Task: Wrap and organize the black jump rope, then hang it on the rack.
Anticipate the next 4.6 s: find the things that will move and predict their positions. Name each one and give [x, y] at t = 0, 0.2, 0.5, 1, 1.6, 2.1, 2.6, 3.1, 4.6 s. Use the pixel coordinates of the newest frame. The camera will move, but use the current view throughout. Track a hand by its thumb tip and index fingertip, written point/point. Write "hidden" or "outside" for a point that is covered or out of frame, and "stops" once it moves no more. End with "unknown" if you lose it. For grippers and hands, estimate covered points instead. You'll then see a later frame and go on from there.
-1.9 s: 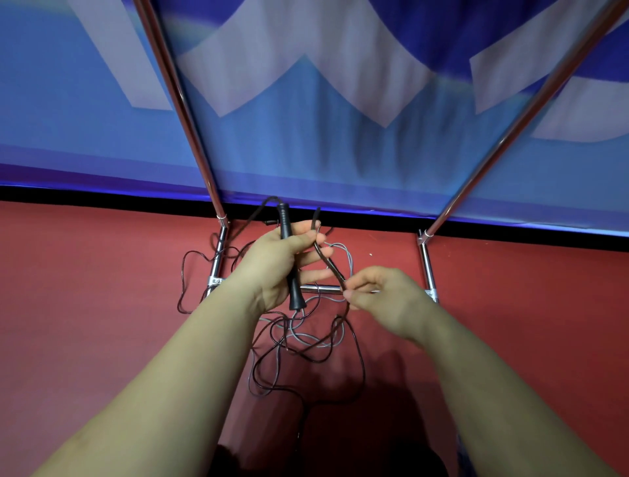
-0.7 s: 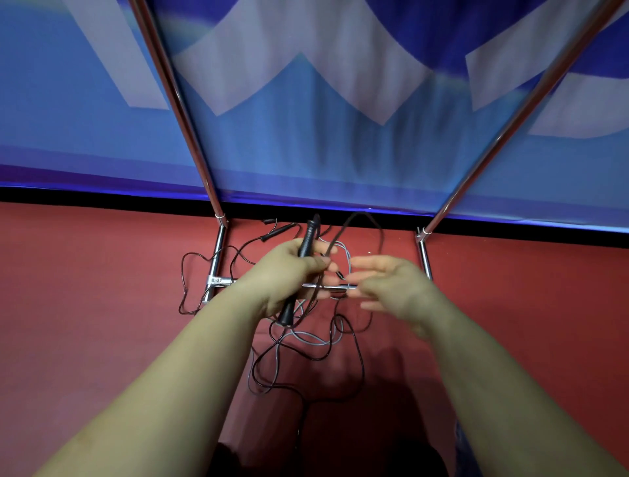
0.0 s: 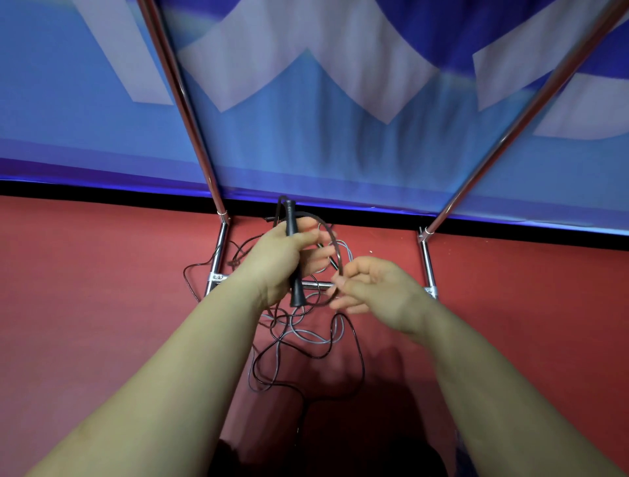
black jump rope: [297, 264] [320, 266] [324, 262] [315, 257] [314, 259] [311, 262] [299, 265] [312, 263] [297, 261]
left hand: [320, 233]/[324, 221] [339, 279]/[347, 272] [339, 268]/[347, 261] [331, 254]/[337, 253] [339, 257]/[346, 245] [331, 252]/[338, 246] [328, 235]/[336, 224] [335, 255]/[342, 249] [319, 218]/[329, 214]
right hand: [328, 278]/[334, 281] [363, 246]/[366, 250] [391, 229]/[386, 231] [360, 253]/[358, 235] [352, 259]/[348, 265] [364, 248]/[360, 238] [346, 259]/[345, 263] [372, 240]/[366, 225] [349, 265]/[346, 270]

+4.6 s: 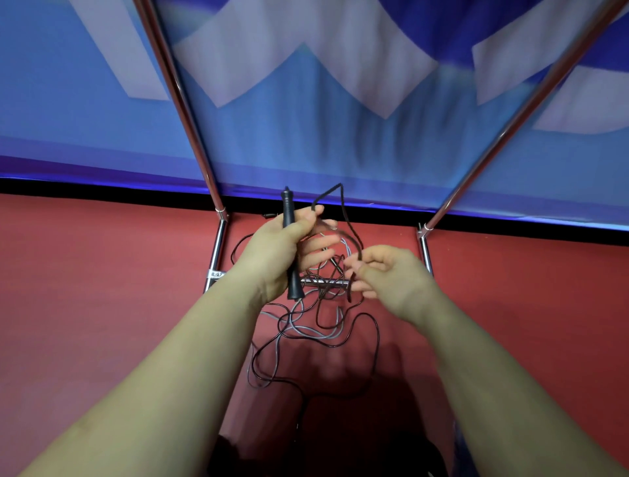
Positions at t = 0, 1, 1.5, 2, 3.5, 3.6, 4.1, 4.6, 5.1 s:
black jump rope: [295, 258] [298, 261] [323, 261] [301, 264] [304, 267] [315, 269] [308, 269] [315, 270] [333, 276]
left hand: [317, 214]/[327, 209] [326, 222]/[334, 220] [349, 265]/[351, 268] [333, 228]/[339, 228] [330, 231]/[342, 225] [341, 252]/[351, 251] [325, 234]/[329, 234] [338, 251]/[347, 250] [348, 257]/[353, 262]
right hand: [347, 261]/[344, 266] [341, 285]/[340, 288] [391, 225]/[382, 226] [335, 288]/[334, 281] [347, 255]/[345, 263] [364, 240]/[357, 244] [342, 282]/[337, 268] [355, 245]/[355, 245] [384, 236]/[383, 233]

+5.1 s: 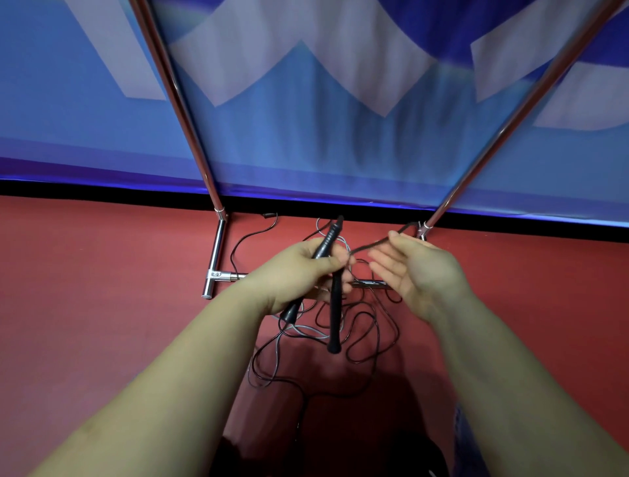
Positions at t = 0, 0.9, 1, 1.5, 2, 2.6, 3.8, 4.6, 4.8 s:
black jump rope: [332, 275] [322, 267] [324, 275] [330, 277] [351, 259] [309, 223] [353, 259] [364, 236] [360, 233]
left hand: [347, 256]/[352, 261] [342, 248]/[354, 247] [351, 265]/[365, 261] [366, 283]/[353, 284] [363, 271]/[360, 285] [314, 202]/[323, 216] [350, 279]/[365, 296] [344, 221]/[336, 223] [333, 213]/[344, 218]
right hand: [383, 235]/[382, 232] [357, 234]/[361, 251] [385, 217]/[380, 228] [369, 218]/[376, 261] [413, 202]/[410, 240] [331, 254]/[333, 289] [359, 216]/[352, 239] [403, 198]/[380, 218] [406, 191]/[364, 209]

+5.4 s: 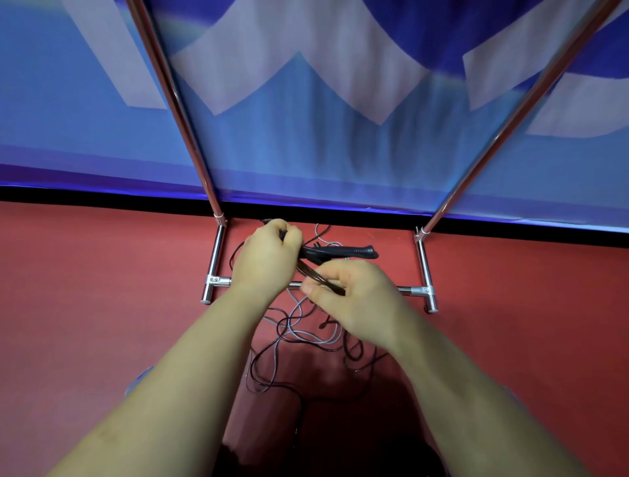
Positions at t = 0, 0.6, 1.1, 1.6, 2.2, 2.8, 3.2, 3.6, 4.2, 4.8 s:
black jump rope: [319, 256] [336, 310] [345, 258] [319, 252] [329, 301] [338, 263] [320, 243] [311, 263] [325, 290] [336, 263]
left hand: [292, 226]/[300, 241] [323, 275]/[343, 289] [330, 239]/[342, 266] [284, 236]/[303, 240] [316, 262]/[334, 271] [326, 235]/[351, 243] [288, 228]/[303, 229] [285, 236]/[293, 248] [311, 251]/[326, 262] [324, 230]/[339, 243]
right hand: [303, 283]/[315, 297] [321, 280]/[346, 312] [332, 270]/[332, 279] [292, 291]/[300, 318] [321, 282]/[340, 310] [328, 274]/[324, 291] [315, 262]/[304, 305] [311, 272]/[320, 283] [325, 270]/[355, 305] [337, 269]/[331, 288]

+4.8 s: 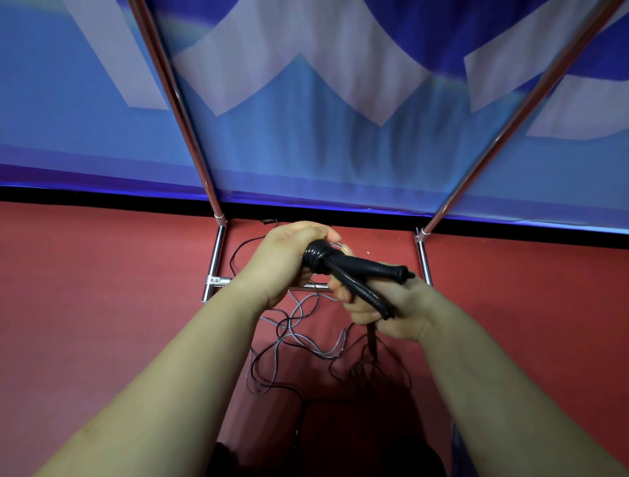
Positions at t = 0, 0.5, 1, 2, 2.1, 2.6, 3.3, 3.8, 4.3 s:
black jump rope: [339, 264] [329, 247] [315, 249] [320, 293] [324, 293] [336, 291] [325, 247] [325, 240] [327, 240]
left hand: [327, 231]/[342, 244] [307, 225]/[321, 227] [280, 226]/[299, 231] [307, 256]/[313, 271] [312, 256]/[317, 270] [327, 258]/[337, 274] [312, 226]/[317, 235] [297, 229]/[313, 229] [293, 210]/[311, 218]
right hand: [340, 270]/[334, 289] [340, 265]/[317, 271] [309, 284]/[316, 302] [324, 287]/[338, 300] [324, 283]/[349, 304] [331, 270]/[352, 310] [350, 270]/[331, 280] [332, 237]/[335, 275] [338, 235]/[323, 248]

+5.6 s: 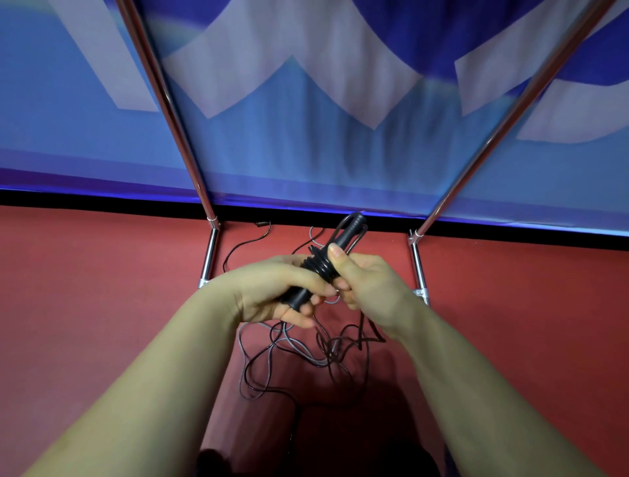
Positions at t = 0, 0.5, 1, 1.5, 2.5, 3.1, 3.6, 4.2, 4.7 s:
black jump rope: [322, 264] [326, 258] [308, 275] [321, 304] [304, 243] [339, 307] [350, 278] [304, 256] [338, 287]
left hand: [336, 300]/[340, 289] [326, 289]/[330, 265] [303, 301]/[301, 294] [305, 331]/[316, 320] [302, 273]/[305, 262] [317, 324]/[332, 306] [337, 289]/[331, 272] [296, 275]/[296, 260] [311, 289]/[330, 273]
right hand: [326, 245]/[321, 282] [330, 243]/[330, 281] [304, 299]/[326, 315] [313, 292]/[330, 283] [319, 264]/[320, 301] [339, 284]/[363, 289] [358, 247]/[363, 285] [320, 281]/[328, 297] [346, 262]/[365, 288]

